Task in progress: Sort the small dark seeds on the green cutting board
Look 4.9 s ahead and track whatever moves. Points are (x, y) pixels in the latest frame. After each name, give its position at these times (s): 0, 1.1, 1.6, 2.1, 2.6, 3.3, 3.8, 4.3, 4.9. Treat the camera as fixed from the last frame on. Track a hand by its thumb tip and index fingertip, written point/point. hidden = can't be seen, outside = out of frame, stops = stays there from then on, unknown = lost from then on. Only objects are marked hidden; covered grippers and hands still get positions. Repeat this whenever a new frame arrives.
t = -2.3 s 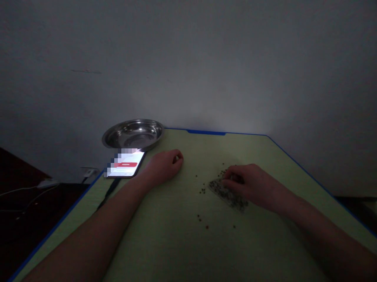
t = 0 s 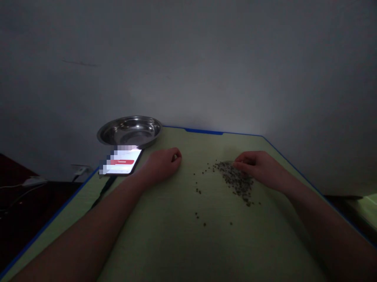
clear plastic protractor: (236, 173) (196, 172) (216, 189) (239, 202) (240, 212) (229, 206) (229, 212) (230, 201) (225, 205)
left hand: (181, 160)/(180, 160) (165, 155)/(175, 146) (172, 149)/(176, 147) (175, 149)/(177, 147) (173, 151)/(177, 149) (174, 151)/(177, 150) (175, 152)/(178, 150) (176, 153)/(179, 152) (177, 153)/(180, 153)
right hand: (235, 164)/(237, 170) (191, 164)/(191, 166) (210, 181)/(211, 184) (232, 193)/(234, 197) (231, 204)/(235, 208) (222, 195)/(224, 200) (222, 203)/(224, 208) (224, 192)/(226, 198) (218, 195)/(220, 200)

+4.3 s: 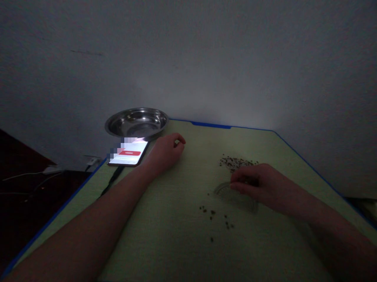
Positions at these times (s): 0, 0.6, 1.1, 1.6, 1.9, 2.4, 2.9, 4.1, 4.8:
clear plastic protractor: (236, 196) (231, 199) (223, 202) (219, 224) (224, 255) (231, 270) (218, 260) (222, 185) (268, 158)
right hand: (230, 186)/(233, 193) (224, 189)/(226, 194) (217, 189)/(217, 194) (210, 212)/(210, 215) (213, 238)/(214, 240) (219, 255)/(218, 254) (207, 244)/(207, 248) (220, 173)/(226, 180) (268, 148)/(274, 158)

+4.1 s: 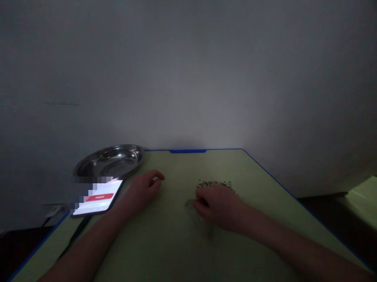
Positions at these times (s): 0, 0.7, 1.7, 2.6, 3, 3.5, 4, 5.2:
clear plastic protractor: (200, 217) (240, 178) (231, 182) (231, 179) (209, 177) (213, 189) (197, 200) (230, 185)
pile of small dark and pale seeds: (218, 187) (218, 187) (219, 203) (219, 204) (219, 203) (218, 207) (218, 210) (218, 205)
left hand: (159, 180)/(163, 179) (161, 179)/(162, 181) (162, 180)/(162, 181) (156, 179)/(164, 179) (159, 183)/(165, 182) (157, 180)/(161, 192) (156, 184)/(156, 198) (157, 184)/(162, 190)
right hand: (197, 203)/(203, 209) (238, 169)/(245, 177) (231, 171)/(240, 178) (229, 170)/(236, 179) (203, 169)/(206, 172) (205, 182)/(209, 183) (188, 195)/(189, 193) (224, 177)/(227, 178)

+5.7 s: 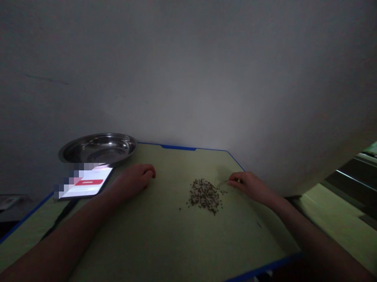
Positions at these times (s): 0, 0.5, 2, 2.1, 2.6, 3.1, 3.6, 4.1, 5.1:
clear plastic protractor: (227, 189) (236, 208) (228, 254) (225, 252) (218, 247) (214, 222) (212, 219) (209, 225) (206, 224)
right hand: (228, 182)/(230, 187) (233, 197)/(243, 208) (219, 237)/(226, 249) (217, 230)/(226, 242) (210, 230)/(219, 243) (207, 207)/(215, 218) (206, 203)/(218, 214) (205, 209)/(218, 220) (202, 206)/(214, 217)

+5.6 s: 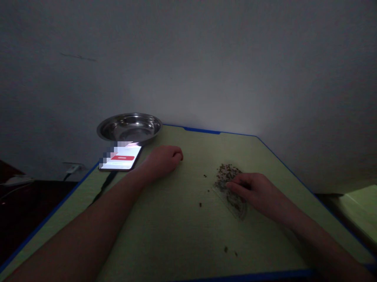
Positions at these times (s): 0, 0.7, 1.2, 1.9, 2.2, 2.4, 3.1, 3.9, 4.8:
clear plastic protractor: (231, 200) (218, 167) (206, 167) (197, 185) (185, 201) (199, 218) (215, 218) (219, 243) (228, 254)
right hand: (229, 184)/(242, 197) (216, 157)/(223, 168) (204, 159)/(210, 166) (191, 179)/(195, 182) (180, 193)/(184, 192) (189, 210)/(194, 206) (205, 211)/(209, 211) (208, 235)/(213, 235) (217, 247)/(223, 247)

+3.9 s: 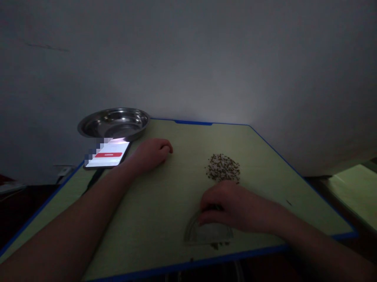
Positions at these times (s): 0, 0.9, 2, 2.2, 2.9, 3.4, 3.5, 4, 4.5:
clear plastic protractor: (208, 230) (215, 238) (244, 153) (245, 151) (245, 183) (252, 194) (255, 195) (252, 209) (251, 197)
right hand: (197, 223)/(203, 222) (204, 233)/(211, 232) (241, 145)/(241, 150) (241, 144)/(241, 149) (234, 177)/(238, 181) (244, 186)/(247, 190) (247, 191)/(249, 193) (245, 203)/(248, 203) (244, 191)/(249, 194)

